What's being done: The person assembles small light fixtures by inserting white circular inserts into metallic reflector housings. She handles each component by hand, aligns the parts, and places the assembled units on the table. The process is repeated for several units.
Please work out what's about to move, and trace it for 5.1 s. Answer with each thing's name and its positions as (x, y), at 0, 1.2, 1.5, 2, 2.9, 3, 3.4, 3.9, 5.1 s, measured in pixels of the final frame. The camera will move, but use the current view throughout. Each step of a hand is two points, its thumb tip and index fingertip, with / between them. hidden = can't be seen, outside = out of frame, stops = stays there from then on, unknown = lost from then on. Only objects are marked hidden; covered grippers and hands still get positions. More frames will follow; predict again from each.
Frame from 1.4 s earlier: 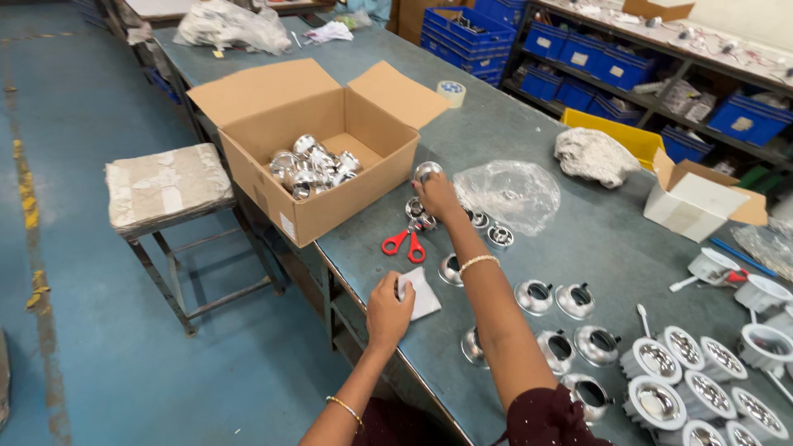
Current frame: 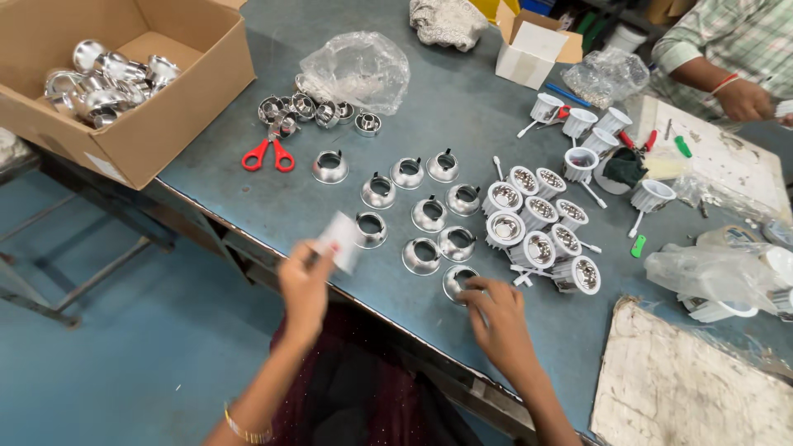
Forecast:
stack of translucent white inserts: (338, 240) (481, 358) (482, 359) (482, 339) (471, 336) (470, 336) (474, 334) (471, 332) (464, 334)
left hand: (332, 250)/(334, 252) (468, 351)/(473, 349) (468, 351)/(472, 349) (470, 334)/(469, 322) (463, 338)/(457, 331) (463, 338)/(457, 331) (463, 335)/(461, 328) (461, 337)/(462, 320) (456, 341)/(455, 332)
right hand: (470, 310)/(460, 297) (485, 356)/(475, 349) (485, 352)/(473, 349) (480, 334)/(472, 322) (469, 338)/(461, 331) (467, 339)/(460, 331) (470, 338)/(464, 331) (464, 336)/(460, 330) (460, 337)/(462, 336)

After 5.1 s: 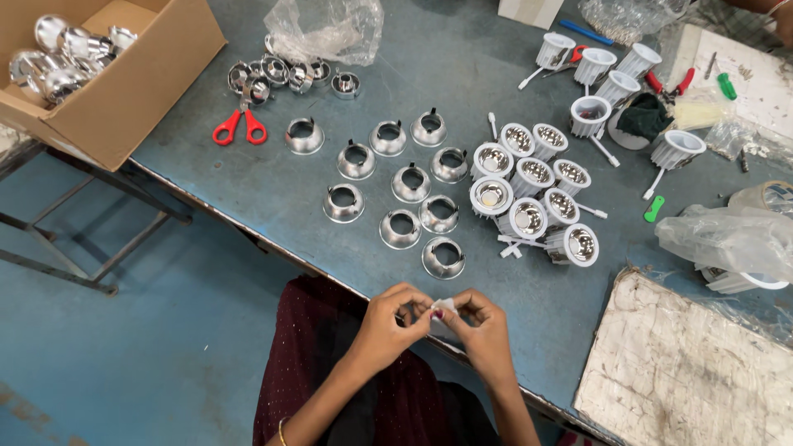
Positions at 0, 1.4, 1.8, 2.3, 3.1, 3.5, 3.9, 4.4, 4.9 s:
stack of translucent white inserts: (444, 310) (537, 319) (535, 337) (539, 330) (525, 336) (526, 336) (529, 334) (536, 330) (531, 327)
left hand: (432, 317)/(432, 308) (531, 323)/(524, 308) (531, 325)/(530, 318) (531, 318)/(530, 308) (522, 320)/(523, 316) (523, 320)/(524, 318) (522, 316)/(524, 318) (524, 311)/(525, 308) (525, 304)/(522, 302)
right hand: (440, 312)/(443, 310) (536, 319)/(541, 317) (540, 326)/(545, 326) (543, 322)/(547, 319) (533, 322)/(537, 320) (535, 322)/(539, 321) (538, 321)/(547, 321) (545, 321)/(554, 324) (540, 317)/(552, 320)

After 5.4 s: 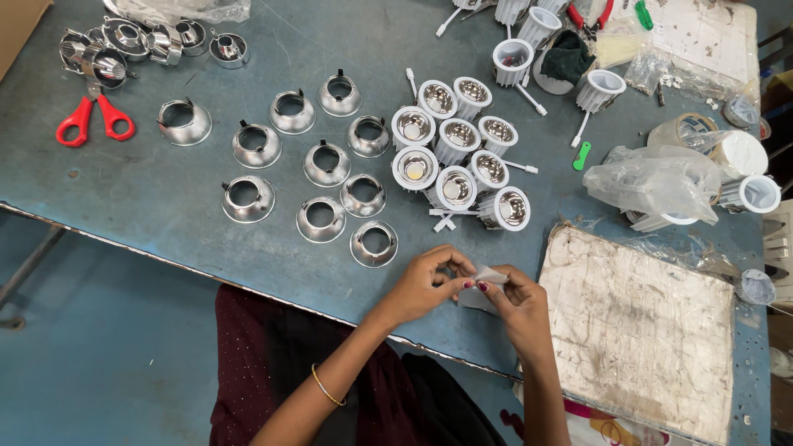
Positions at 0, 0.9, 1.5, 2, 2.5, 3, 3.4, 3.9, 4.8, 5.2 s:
stack of translucent white inserts: (481, 289) (484, 290) (483, 288) (499, 282) (480, 275) (485, 283) (485, 283) (485, 283) (485, 283) (479, 280)
left hand: (471, 282)/(471, 272) (471, 287)/(468, 276) (469, 286)/(466, 275) (467, 280)/(468, 268) (453, 276)/(457, 272) (437, 265)/(444, 266) (442, 265)/(448, 267) (447, 263)/(452, 265) (467, 279)/(456, 234) (474, 279)/(483, 218)
right hand: (482, 285)/(480, 276) (484, 286)/(481, 277) (482, 284)/(479, 278) (502, 275)/(501, 264) (466, 285)/(471, 270) (519, 296)/(522, 286) outside outside outside/(421, 415) (461, 339)/(515, 295)

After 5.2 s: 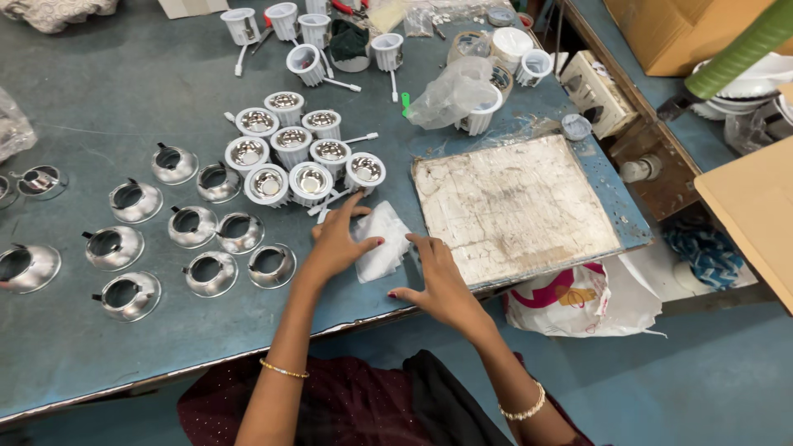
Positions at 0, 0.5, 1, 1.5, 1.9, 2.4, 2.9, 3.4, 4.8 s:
stack of translucent white inserts: (382, 242) (383, 246) (386, 247) (371, 246) (357, 242) (356, 247) (362, 250) (357, 251) (361, 246)
left hand: (381, 245)/(360, 194) (390, 250)/(374, 224) (379, 243)/(369, 244) (364, 243)/(367, 231) (351, 241)/(345, 220) (353, 243)/(356, 226) (370, 251)/(358, 229) (366, 248)/(354, 226) (368, 244)/(356, 219)
right hand: (390, 294)/(410, 234) (387, 290)/(413, 234) (391, 276)/(418, 220) (392, 253)/(390, 236) (388, 253)/(382, 227) (382, 264)/(384, 232) (388, 251)/(388, 237) (382, 238)/(381, 238) (417, 237)/(415, 213)

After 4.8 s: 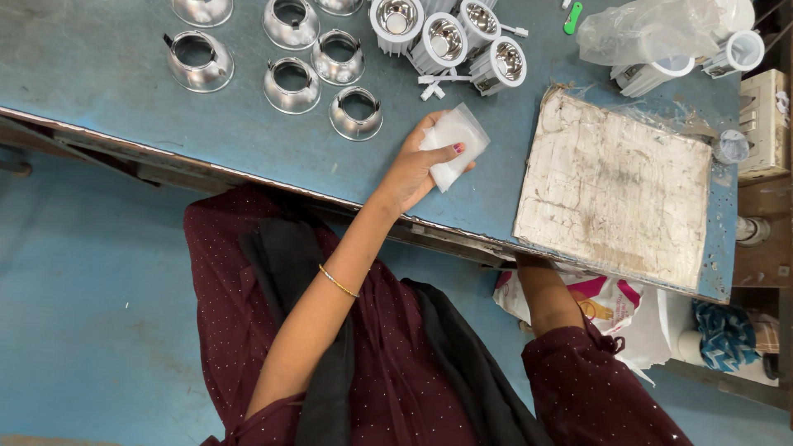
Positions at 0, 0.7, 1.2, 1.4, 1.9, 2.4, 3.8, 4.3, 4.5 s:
stack of translucent white inserts: (454, 145) (454, 152) (453, 155) (454, 156) (452, 123) (460, 123) (468, 129) (461, 125) (463, 120)
thin white paper liners: hidden hidden hidden hidden hidden hidden (499, 115) (511, 120) (518, 105)
left hand: (458, 148)/(456, 116) (459, 154)/(457, 122) (462, 159)/(454, 127) (467, 166)/(458, 131) (419, 102)/(464, 95) (427, 104)/(464, 97) (444, 111)/(465, 104) (440, 108)/(466, 98) (438, 110)/(463, 97)
right hand: (501, 170)/(512, 146) (464, 313)/(440, 294) (481, 162)/(486, 145) (488, 160)/(484, 156) (487, 129)/(489, 123) (494, 122)/(500, 118) (527, 99)/(534, 91) (530, 97)/(518, 88) (550, 91)/(537, 80)

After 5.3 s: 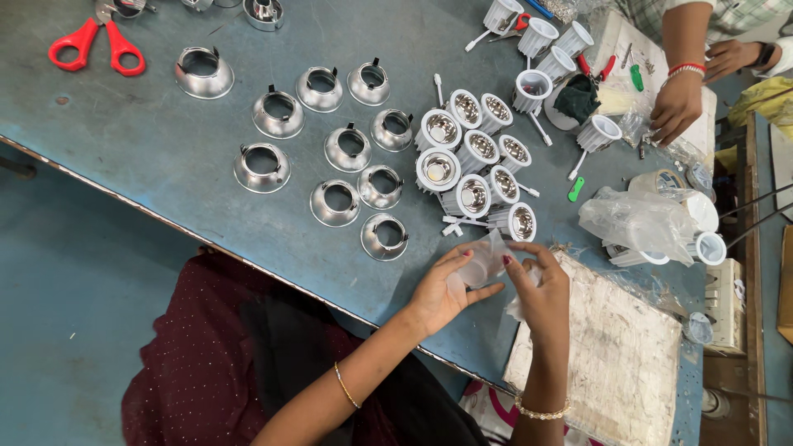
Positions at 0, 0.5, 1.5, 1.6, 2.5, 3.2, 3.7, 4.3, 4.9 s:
stack of translucent white inserts: (477, 266) (473, 268) (478, 270) (478, 270) (471, 281) (464, 277) (432, 277) (429, 272) (430, 262)
thin white paper liners: (524, 291) (537, 280) (516, 273) (515, 273) (510, 303) (597, 328) outside hidden hidden
left hand: (465, 255)/(483, 244) (458, 246)/(484, 244) (468, 252)/(493, 247) (469, 252)/(494, 248) (456, 246)/(485, 248) (458, 252)/(474, 261) (439, 245)/(439, 262) (433, 238)/(436, 257) (429, 234)/(434, 245)
right hand: (506, 261)/(509, 247) (537, 269)/(534, 271) (523, 255)/(524, 257) (523, 256)/(527, 263) (506, 281)/(514, 275) (617, 296)/(602, 308) outside outside outside

